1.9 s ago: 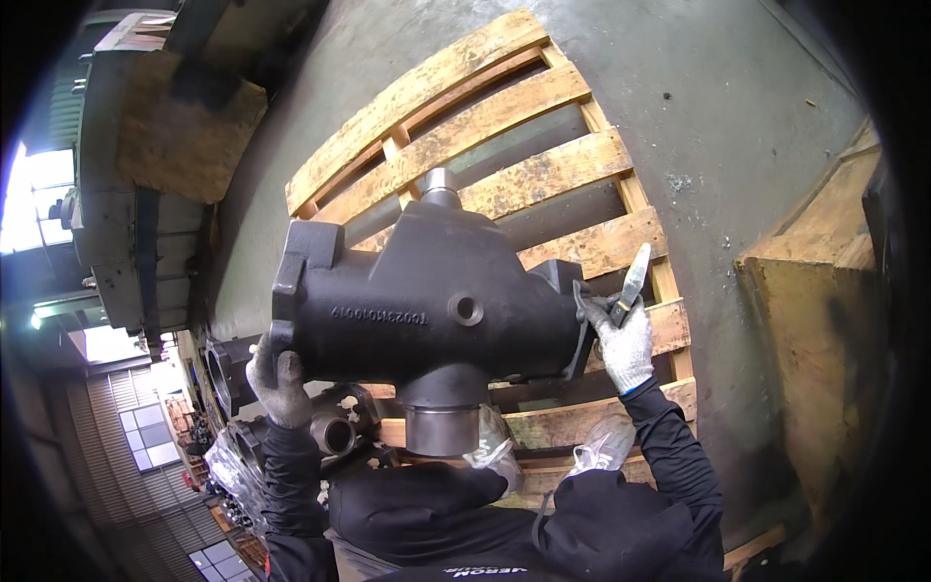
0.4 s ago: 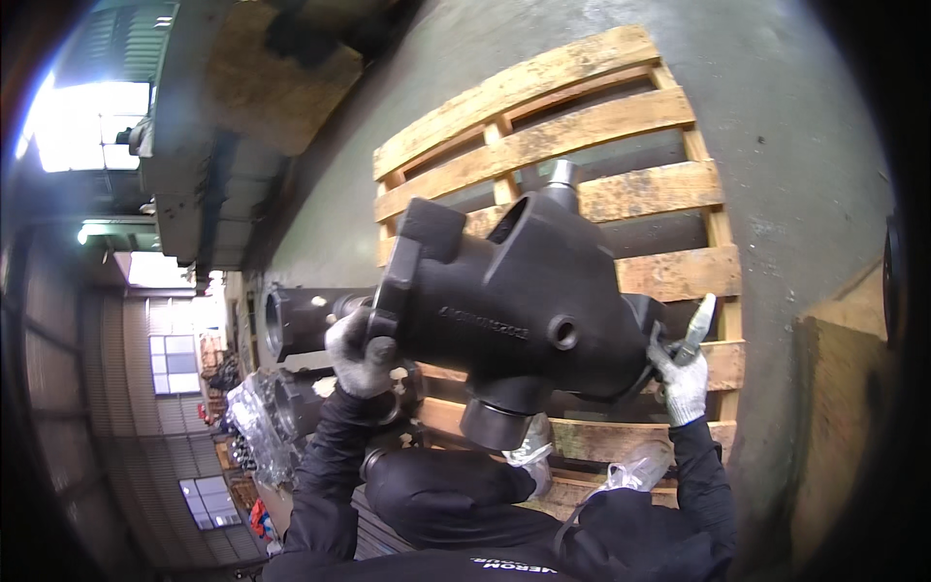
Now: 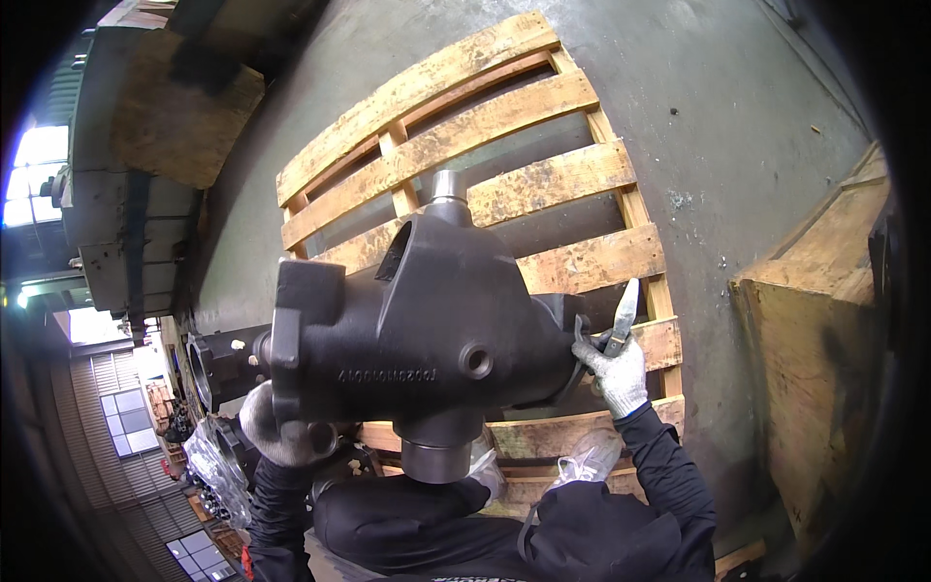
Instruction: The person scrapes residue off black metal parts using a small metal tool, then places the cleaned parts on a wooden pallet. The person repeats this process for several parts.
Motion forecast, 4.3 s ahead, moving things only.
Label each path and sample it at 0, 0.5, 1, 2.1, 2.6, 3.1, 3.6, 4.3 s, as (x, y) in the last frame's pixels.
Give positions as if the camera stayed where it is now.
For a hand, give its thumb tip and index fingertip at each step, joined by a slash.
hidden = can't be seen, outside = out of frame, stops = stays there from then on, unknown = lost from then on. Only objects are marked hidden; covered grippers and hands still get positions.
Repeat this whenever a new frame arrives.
black cast metal housing: (429, 335) (420, 338) (421, 341) (431, 352) (396, 366) (391, 411) (405, 445) (442, 456)
small metal putty knife: (621, 322) (617, 346) (595, 167) (557, 173) (551, 231) (649, 369) (625, 457) (678, 427)
left hand: (298, 430)/(291, 387) (326, 444)/(307, 410) (334, 451)/(314, 410) (285, 413)/(280, 396) (293, 411)/(291, 398) (310, 480)/(312, 460) (339, 517)/(342, 484) (375, 534)/(365, 506)
right hand: (577, 348)/(598, 347) (578, 368)/(596, 366) (550, 185)/(568, 200) (500, 226)/(530, 213) (478, 298)/(511, 257) (554, 434)/(586, 376) (545, 486)/(595, 457) (632, 429)/(642, 418)

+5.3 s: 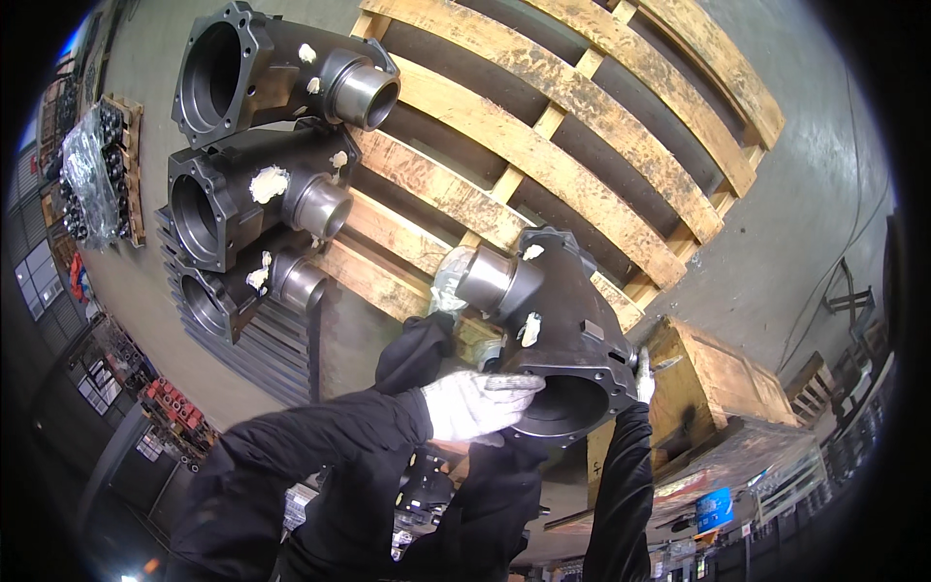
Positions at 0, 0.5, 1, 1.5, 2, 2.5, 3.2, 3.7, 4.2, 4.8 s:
black cast metal housing: (556, 332) (546, 321) (563, 282) (673, 253) (697, 266) (659, 223) (594, 138) (577, 120) (559, 102) (607, 163)
small metal putty knife: (659, 365) (692, 330) (708, 219) (618, 395) (598, 405) (600, 426) (581, 399) (581, 395) (572, 408) (585, 438)
left hand: (505, 430)/(523, 412) (473, 413)/(494, 399) (525, 402)/(532, 372) (632, 342)/(632, 321) (704, 265)/(704, 228) (680, 178)/(655, 152) (612, 43)/(540, 24) (581, 29)/(501, 16) (537, 8)/outside (654, 98)/(567, 46)
right hand: (642, 349)/(631, 353) (669, 309)/(667, 320) (685, 207)/(682, 215) (601, 380)/(593, 382) (581, 390)/(580, 394) (586, 409)/(579, 405) (561, 384)/(559, 388) (566, 382)/(562, 379) (558, 394)/(553, 395) (564, 434)/(573, 432)

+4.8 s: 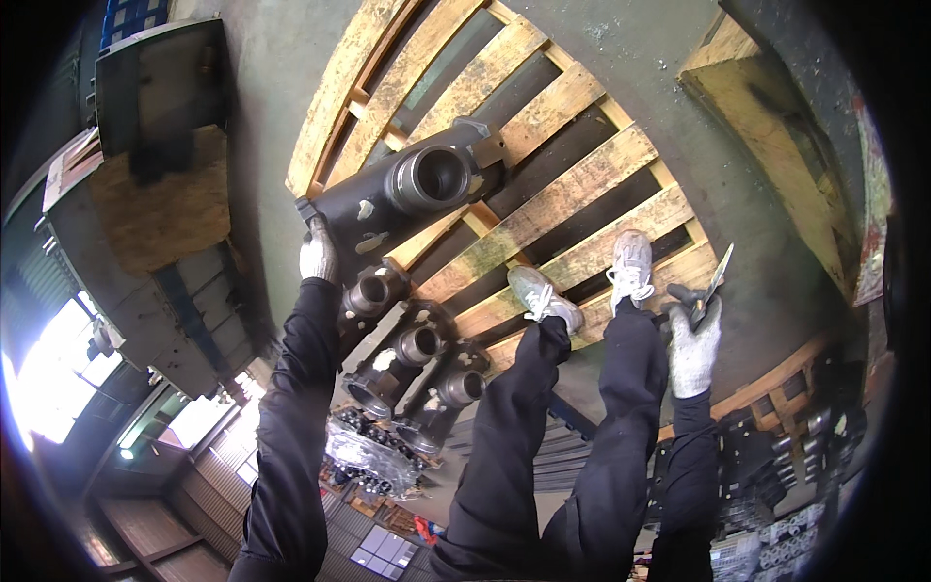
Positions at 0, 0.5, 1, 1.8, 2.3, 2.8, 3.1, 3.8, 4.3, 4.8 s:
black cast metal housing: (400, 192) (396, 188) (424, 166) (421, 176) (419, 188) (449, 162) (451, 156) (444, 158) (451, 146) (448, 133)
small metal putty knife: (711, 287) (816, 347) hidden hidden hidden hidden hidden hidden hidden hidden
left hand: (316, 211)/(321, 227) (377, 223)/(360, 216) (442, 178)/(395, 170) (464, 190)/(439, 187) (494, 176)/(477, 182) (481, 136)/(475, 132) (425, 175)/(426, 173) (447, 195)/(462, 229) (470, 171)/(497, 186) (436, 139)/(456, 147)
right hand: (674, 311)/(688, 297) (797, 359)/(813, 340) unknown

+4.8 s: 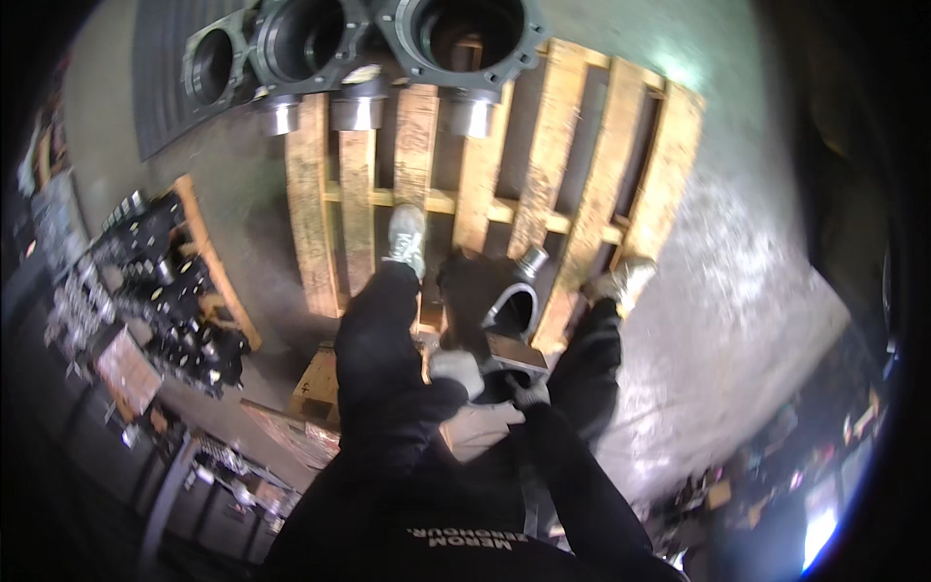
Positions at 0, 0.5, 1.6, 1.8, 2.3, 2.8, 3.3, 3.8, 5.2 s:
black cast metal housing: (492, 317) (499, 319) (637, 87) (636, 45) (652, 34) (641, 38) (634, 38) (614, 55) (640, 61)
left hand: (470, 372)/(458, 372) (484, 372)/(467, 372) (613, 120)/(586, 120) (612, 58)/(585, 62) (682, 53)/(594, 8) (632, 67)/(556, 65) (619, 78)/(601, 88) (589, 100)/(579, 107) (599, 116)/(579, 124)
right hand: (504, 373)/(518, 376) (519, 381)/(532, 389) (677, 142)/(687, 158) (675, 86)/(688, 106) (698, 107)/(712, 125) (675, 91)/(684, 97) (677, 90)/(684, 106) (659, 114)/(666, 126) (672, 118)/(684, 130)

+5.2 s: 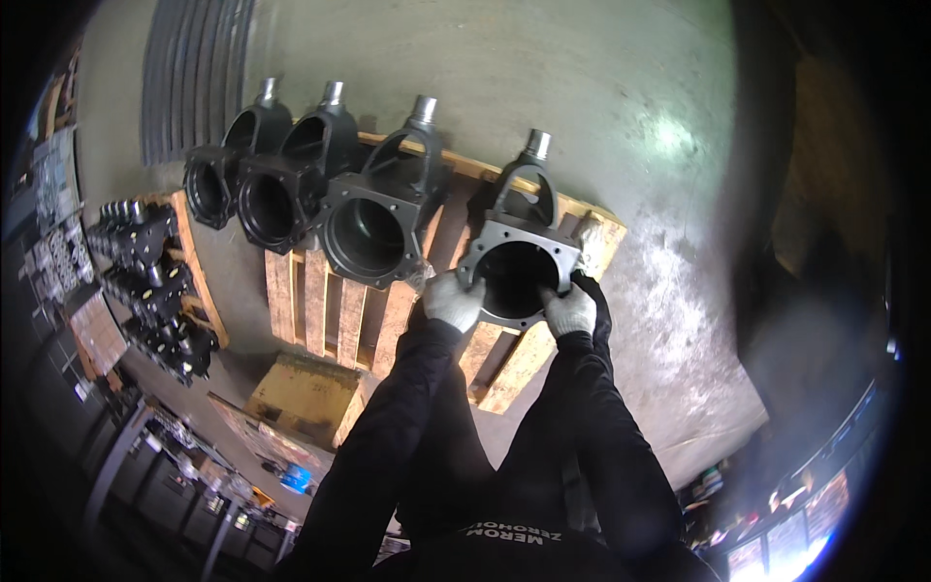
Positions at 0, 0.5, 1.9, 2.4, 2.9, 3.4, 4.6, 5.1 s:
black cast metal housing: (519, 244) (513, 239) (494, 253) stops
left hand: (477, 280)/(464, 281) (482, 268)/(459, 274) outside unknown
right hand: (540, 287)/(557, 290) (535, 289)/(551, 294) (677, 389)/(696, 358) (607, 371)/(620, 374) (321, 374)/(333, 376) (217, 402)/(219, 398) (349, 235)/(358, 225) (305, 324)/(329, 311)

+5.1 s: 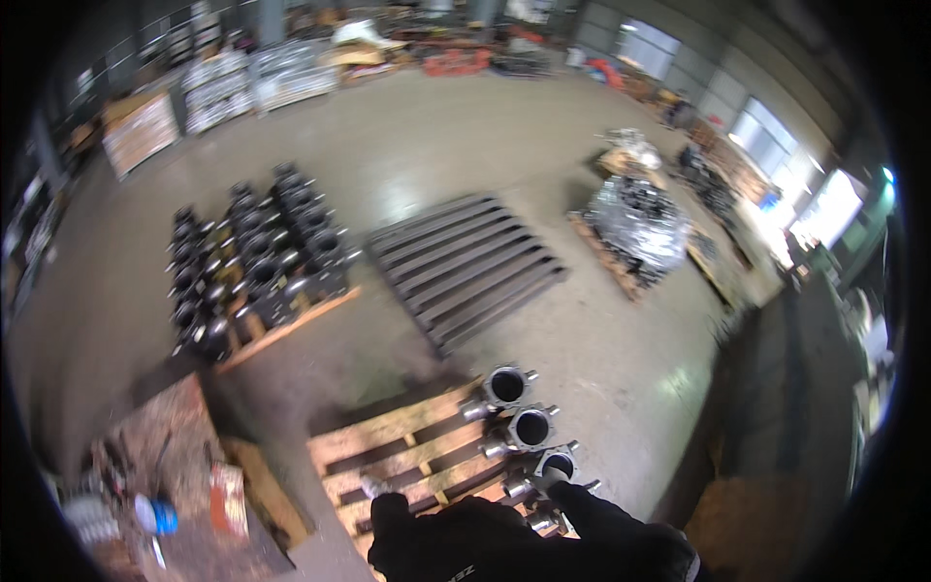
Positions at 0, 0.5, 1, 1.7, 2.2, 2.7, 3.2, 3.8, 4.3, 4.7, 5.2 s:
left hand: outside (272, 519)/(268, 515) (303, 512)/(298, 515) (250, 458)/(249, 465) (210, 437)/(211, 441) (182, 397)/(185, 399) (130, 385)/(133, 387) (116, 416)/(117, 423) (104, 391)/(106, 399) (97, 382)/(100, 388) (43, 358)/(45, 362)
right hand: (530, 477)/(533, 482) (489, 456)/(489, 462) (392, 357)/(392, 362) (365, 337)/(371, 335) (307, 299)/(313, 296) (241, 287)/(251, 282) (148, 290)/(158, 279) (166, 306)/(172, 306) (135, 281)/(139, 276) (104, 281)/(107, 277) (80, 283)/(85, 284)

